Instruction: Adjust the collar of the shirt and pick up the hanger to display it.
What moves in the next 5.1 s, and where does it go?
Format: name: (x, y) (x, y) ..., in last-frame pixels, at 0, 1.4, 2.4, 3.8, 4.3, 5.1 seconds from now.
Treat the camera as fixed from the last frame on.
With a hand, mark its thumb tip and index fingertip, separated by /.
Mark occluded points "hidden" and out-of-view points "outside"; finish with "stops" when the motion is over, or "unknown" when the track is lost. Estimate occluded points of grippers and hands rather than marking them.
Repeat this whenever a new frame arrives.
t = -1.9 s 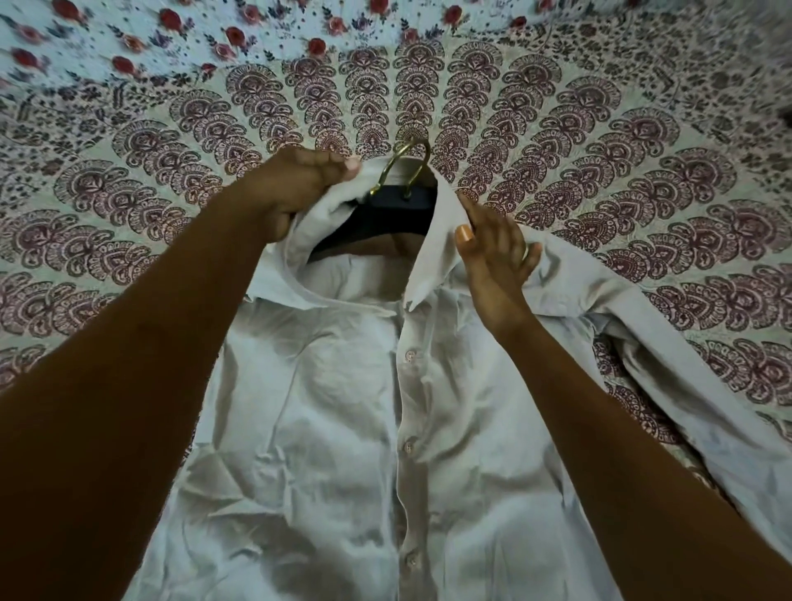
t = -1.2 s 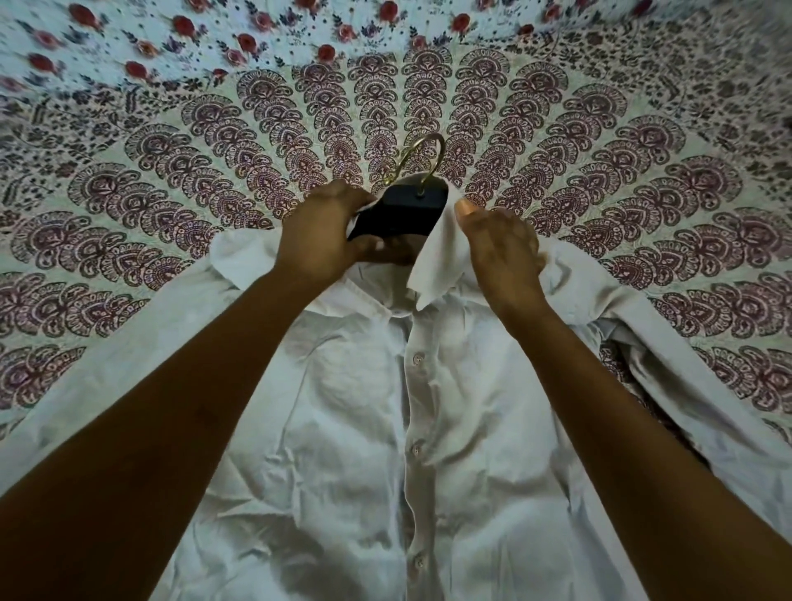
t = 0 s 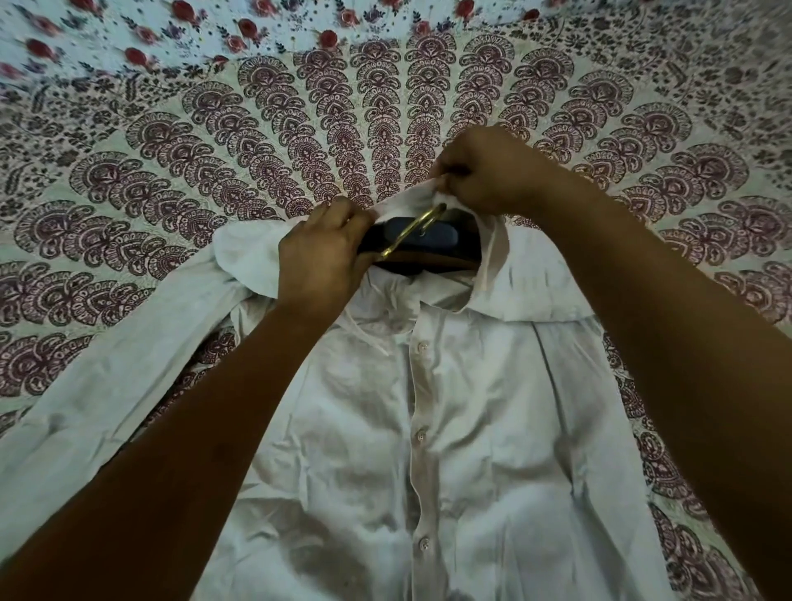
light beige button-up shirt: (415, 415) (415, 433) (416, 435) (415, 434) (415, 438) (420, 422)
black hanger with gold hook: (423, 238) (424, 241) (414, 253) (418, 215) (419, 219) (422, 184)
left hand: (375, 253)/(367, 218) (373, 252)/(377, 202) (371, 261)/(378, 229) (305, 289)/(288, 262) (331, 313)/(342, 301) (380, 300)/(377, 268)
right hand: (441, 178)/(428, 178) (503, 269)/(506, 260) (439, 276)/(439, 218) (439, 228)/(454, 191) (442, 235)/(455, 196) (442, 193)/(458, 173)

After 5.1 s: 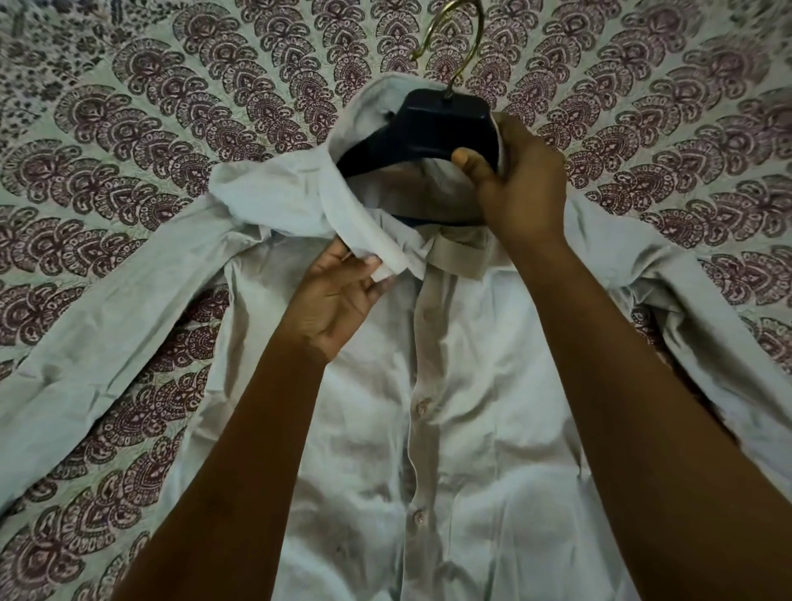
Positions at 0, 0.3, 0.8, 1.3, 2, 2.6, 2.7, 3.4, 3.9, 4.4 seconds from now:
light beige button-up shirt: (421, 397) (421, 391) (417, 392) (407, 564) hidden hidden hidden hidden hidden hidden
black hanger with gold hook: (437, 128) (437, 131) (433, 165) (504, 35) hidden hidden hidden hidden hidden hidden
left hand: (383, 263)/(381, 226) (360, 257)/(326, 244) (382, 206)/(368, 146) (304, 178)/(279, 48) unknown
right hand: (460, 139)/(480, 115) (458, 144)/(480, 118) (458, 188)/(471, 157) (700, 192)/(720, 28) unknown

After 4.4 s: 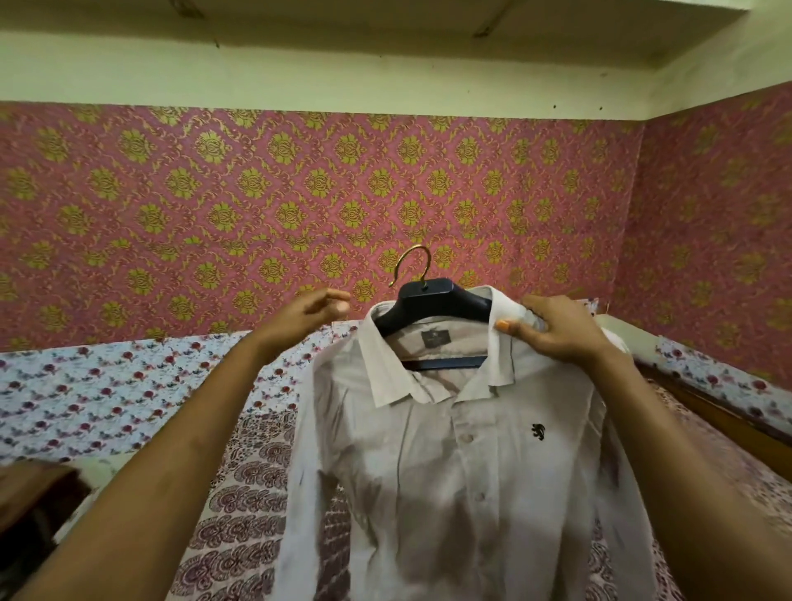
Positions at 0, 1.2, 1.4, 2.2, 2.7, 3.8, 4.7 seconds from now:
light beige button-up shirt: (464, 471) (453, 433) (448, 444) (448, 457) (452, 462) outside hidden
black hanger with gold hook: (428, 300) (420, 229) (447, 250) (453, 262) (462, 268) outside hidden
left hand: (350, 305)/(355, 298) (363, 276)/(358, 274) (378, 284)/(368, 285) (388, 297)/(369, 301) (406, 310)/(390, 289) (769, 419)/(721, 371) unknown
right hand: (501, 325)/(528, 327) (632, 323)/(630, 312) (550, 274)/(560, 289) (542, 292)/(548, 306) (514, 305)/(551, 322) outside unknown

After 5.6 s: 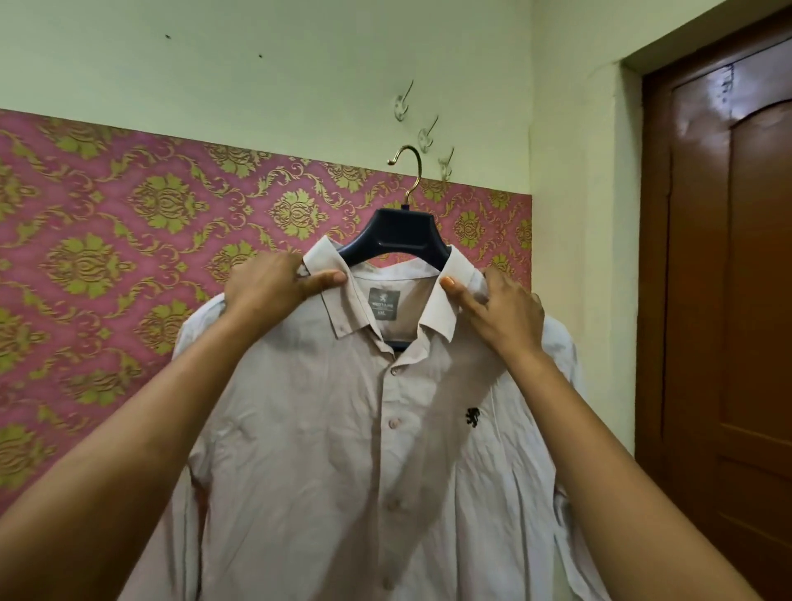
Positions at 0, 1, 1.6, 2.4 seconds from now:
light beige button-up shirt: (390, 440) (404, 246) (397, 219) (396, 235)
black hanger with gold hook: (402, 232) (418, 149) (415, 124) (408, 141)
left hand: (346, 277)/(291, 287) (386, 160)/(363, 161) (385, 127)/(359, 128) (377, 142)/(352, 147)
right hand: (450, 283)/(482, 283) (440, 174)/(456, 180) (435, 142)/(450, 152) (435, 161)/(446, 160)

